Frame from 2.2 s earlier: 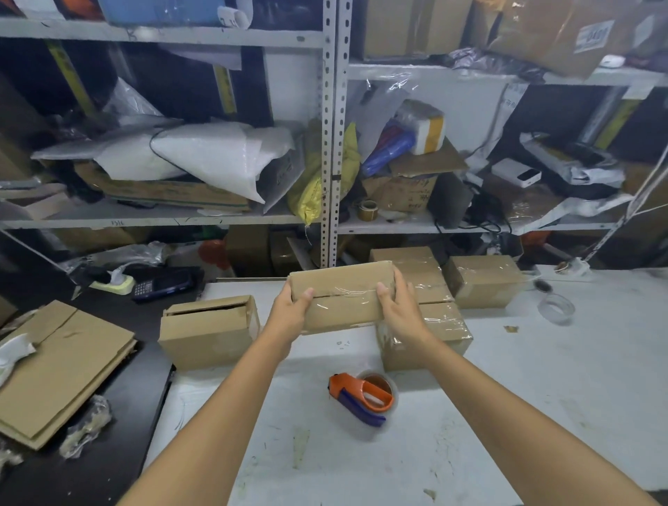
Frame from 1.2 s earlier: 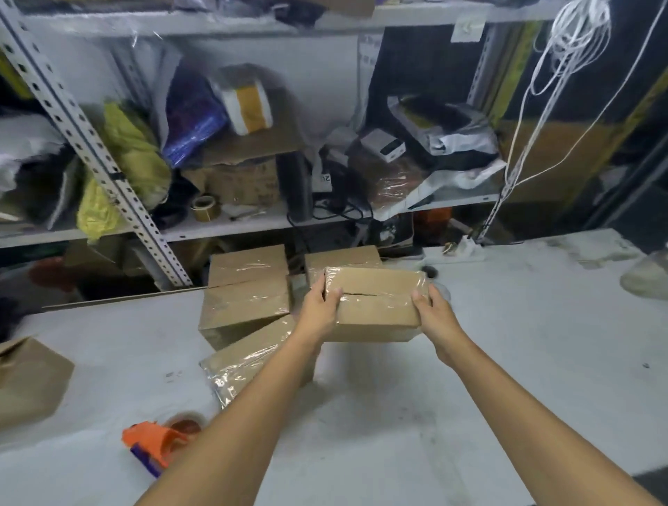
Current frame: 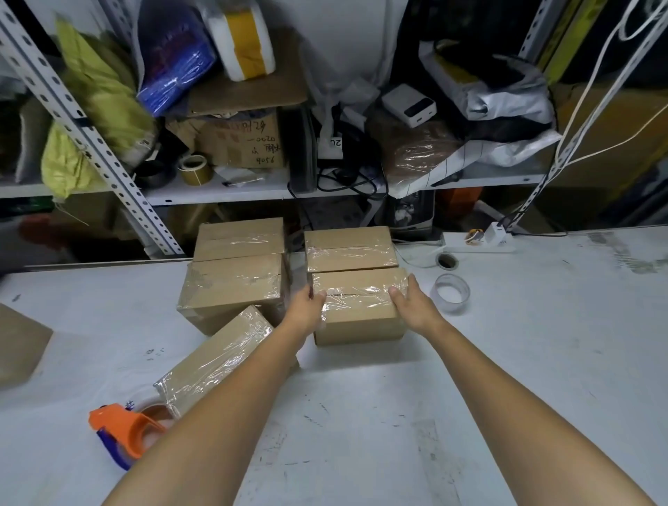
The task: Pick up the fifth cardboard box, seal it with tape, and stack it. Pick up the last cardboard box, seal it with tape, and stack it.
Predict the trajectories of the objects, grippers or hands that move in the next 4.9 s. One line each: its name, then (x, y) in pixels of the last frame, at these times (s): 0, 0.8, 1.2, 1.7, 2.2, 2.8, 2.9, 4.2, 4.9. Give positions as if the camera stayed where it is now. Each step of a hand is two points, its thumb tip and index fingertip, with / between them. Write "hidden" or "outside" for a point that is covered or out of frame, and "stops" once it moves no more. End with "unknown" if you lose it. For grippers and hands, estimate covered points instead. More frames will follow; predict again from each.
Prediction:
taped cardboard box: (221, 365) (244, 376) (233, 373) (235, 355) (238, 350) (242, 346) stops
small cardboard box: (19, 344) (19, 344) (19, 344) (19, 344) (19, 344) (19, 344) (19, 344) (34, 393) (33, 433)
left hand: (322, 291)/(317, 288) (221, 340)/(226, 327) (168, 397)/(157, 392) (172, 364)/(175, 350) (172, 340)/(171, 315) outside outside outside outside
right hand: (392, 286)/(412, 273) (308, 316)/(315, 298) (247, 341)/(261, 328) (255, 344)/(270, 338) (255, 338)/(270, 334) (70, 350)/(97, 328) (27, 358)/(58, 336) outside (78, 412)/(107, 402)

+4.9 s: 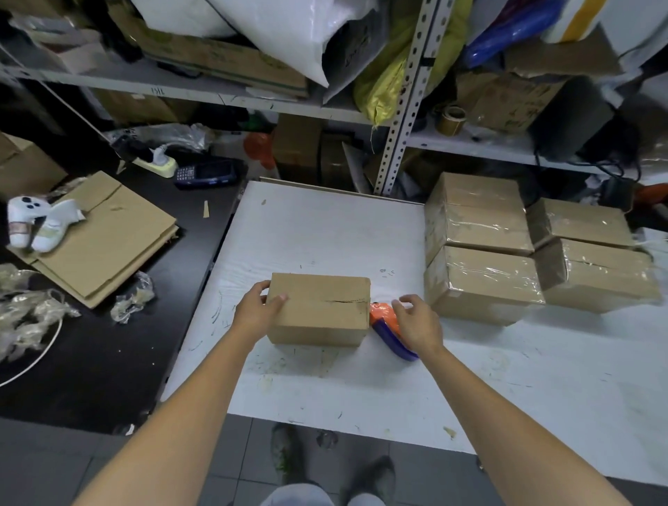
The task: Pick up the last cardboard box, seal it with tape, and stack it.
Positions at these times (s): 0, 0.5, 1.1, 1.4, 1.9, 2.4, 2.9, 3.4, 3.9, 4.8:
small cardboard box: (318, 309) (319, 310) (335, 318) (334, 323) (334, 323) (334, 323) (334, 323) (332, 318) (338, 317) (342, 315)
orange and blue tape dispenser: (392, 330) (398, 322) (361, 295) (340, 300) (337, 303) (340, 304) (335, 301) (367, 303) (392, 310) (422, 326)
left hand: (283, 292)/(272, 282) (283, 296)/(272, 284) (300, 298)/(292, 286) (285, 282)/(286, 277) (302, 294)/(309, 295) (270, 298)/(274, 300) (286, 302)/(267, 287) (292, 300)/(288, 294) (321, 298)/(291, 274) (327, 303)/(289, 270)
right hand: (394, 300)/(399, 299) (388, 337)/(395, 298) (345, 303)/(351, 268) (320, 307)/(323, 274) (320, 313)/(316, 277) (317, 311)/(320, 285) (309, 306)/(315, 284) (344, 309)/(350, 287) (369, 316)/(375, 293) (406, 327)/(411, 314)

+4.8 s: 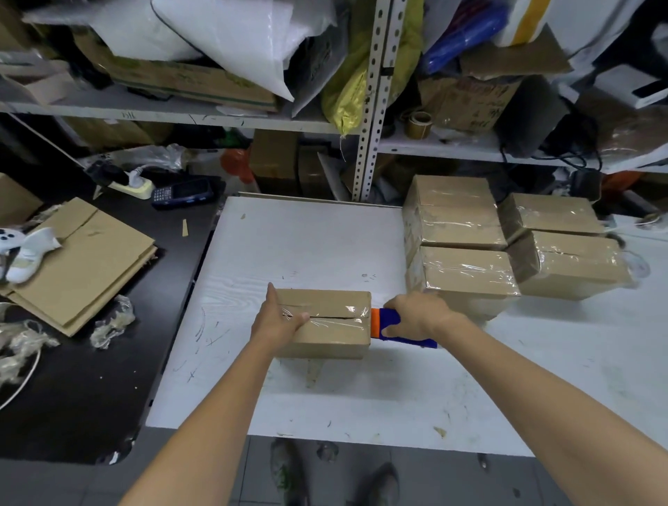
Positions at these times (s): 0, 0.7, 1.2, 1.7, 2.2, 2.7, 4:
small cardboard box: (323, 322) (320, 322) (323, 323) (309, 322) (317, 332) (319, 345) (319, 329)
orange and blue tape dispenser: (402, 327) (382, 318) (384, 316) (417, 291) (370, 303) (360, 284) (384, 278)
left hand: (307, 312)/(268, 282) (308, 310)/(269, 285) (327, 301)/(323, 283) (304, 302)/(292, 296) (311, 314)/(302, 317) (313, 261)/(323, 272) (293, 276)/(294, 273)
right hand: (385, 329)/(391, 316) (359, 314)/(368, 292) (363, 312)/(372, 291) (395, 287)/(397, 270) (351, 301)/(354, 277) (344, 285)/(342, 253) (365, 278)/(368, 261)

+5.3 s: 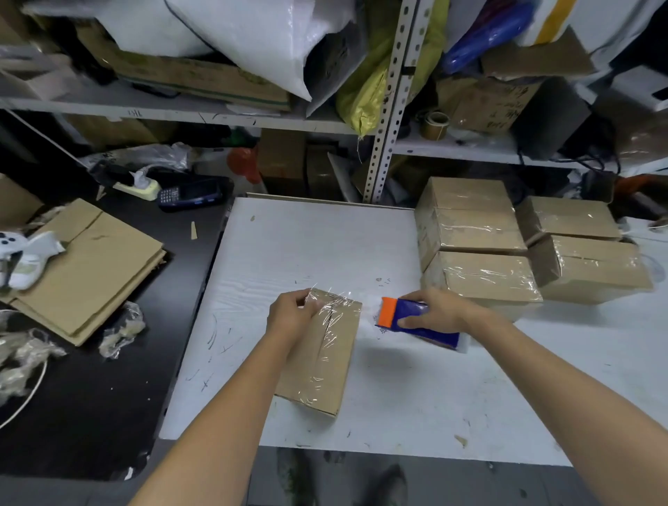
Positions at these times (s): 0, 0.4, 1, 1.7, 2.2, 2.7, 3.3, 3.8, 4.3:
small cardboard box: (319, 352) (322, 352) (325, 360) (310, 346) (364, 294) (368, 262) (360, 244) (371, 242) (368, 242)
orange and blue tape dispenser: (419, 321) (396, 324) (398, 330) (396, 356) stops
left hand: (320, 300)/(318, 295) (326, 300)/(324, 294) (327, 306)/(332, 298) (295, 289)/(298, 279) (335, 229)/(321, 207) (355, 202)/(328, 171) (350, 203)/(312, 173) (369, 207)/(325, 175) (350, 200)/(321, 180)
right hand: (397, 320)/(396, 301) (380, 323)/(381, 302) (393, 327)/(396, 304) (381, 318)/(384, 307) (373, 229)/(376, 205) (389, 201)/(402, 171) (387, 197)/(400, 174) (385, 202)/(392, 182) (386, 209)/(381, 187)

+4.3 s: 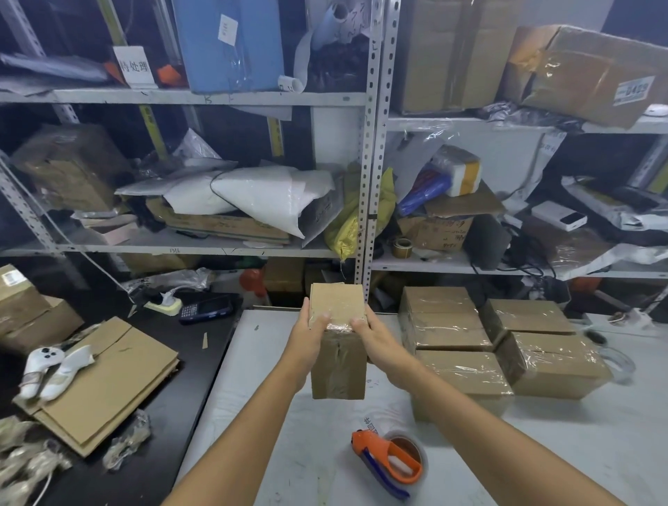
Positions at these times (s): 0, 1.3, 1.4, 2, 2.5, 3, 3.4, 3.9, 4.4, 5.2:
small cardboard box: (338, 340) (328, 359) (323, 363) (331, 340) (337, 326) (336, 352) (323, 341) (297, 395) (302, 433) (300, 438)
orange and blue tape dispenser: (387, 459) (387, 459) (387, 459) (387, 459) (387, 459) (387, 459) (387, 459) (387, 459) (387, 459) (376, 435)
left hand: (326, 310)/(307, 296) (331, 322)/(314, 294) (330, 323)/(314, 296) (320, 334)/(315, 311) (320, 320)/(291, 281) (314, 325)/(306, 294) (315, 329)/(286, 308) (295, 382)/(289, 365) (299, 418)/(294, 400) (296, 416)/(272, 393)
right hand: (352, 315)/(350, 300) (356, 309)/(358, 314) (350, 312)/(363, 295) (362, 310)/(364, 293) (365, 305)/(373, 288) (332, 341)/(337, 303) (330, 329)/(331, 318) (300, 388)/(309, 368) (303, 418)/(312, 407) (382, 449)/(379, 409)

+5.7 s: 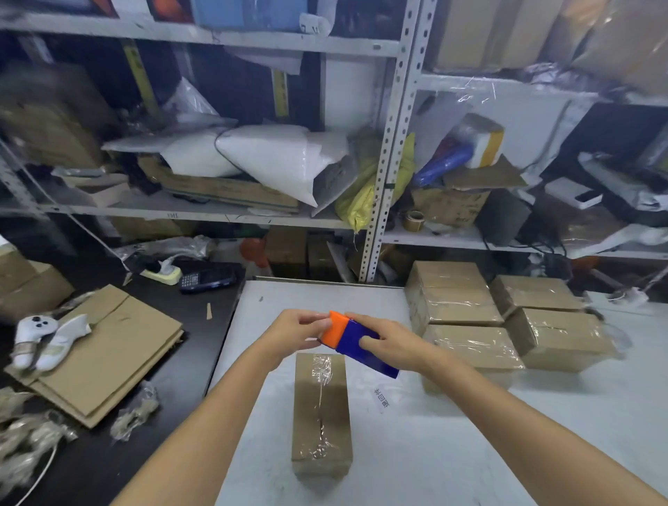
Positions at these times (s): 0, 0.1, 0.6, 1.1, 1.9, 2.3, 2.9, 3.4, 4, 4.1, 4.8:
small cardboard box: (322, 413) (322, 413) (322, 413) (322, 413) (319, 408) (315, 410) (316, 408) (320, 406) (349, 345) (353, 345) (348, 329)
orange and blue tape dispenser: (359, 343) (354, 341) (361, 343) (374, 353) (374, 356) (387, 368) (383, 375) (387, 404) stops
left hand: (331, 321)/(329, 316) (325, 318)/(323, 316) (282, 332)/(284, 332) (278, 354)/(282, 354) (308, 358)/(309, 351) (307, 357)/(308, 351) (306, 358)/(304, 349) (308, 356)/(311, 347) (336, 273)/(323, 255) (339, 267)/(322, 249) (341, 289)/(302, 267)
right hand: (357, 339)/(346, 312) (345, 340)/(342, 311) (347, 347)/(345, 321) (355, 355)/(357, 339) (355, 359)/(357, 342) (368, 369)/(369, 354) (376, 378)/(380, 356) (381, 377)/(378, 353) (355, 291)/(355, 269) (356, 292)/(354, 265) (352, 294)/(368, 261)

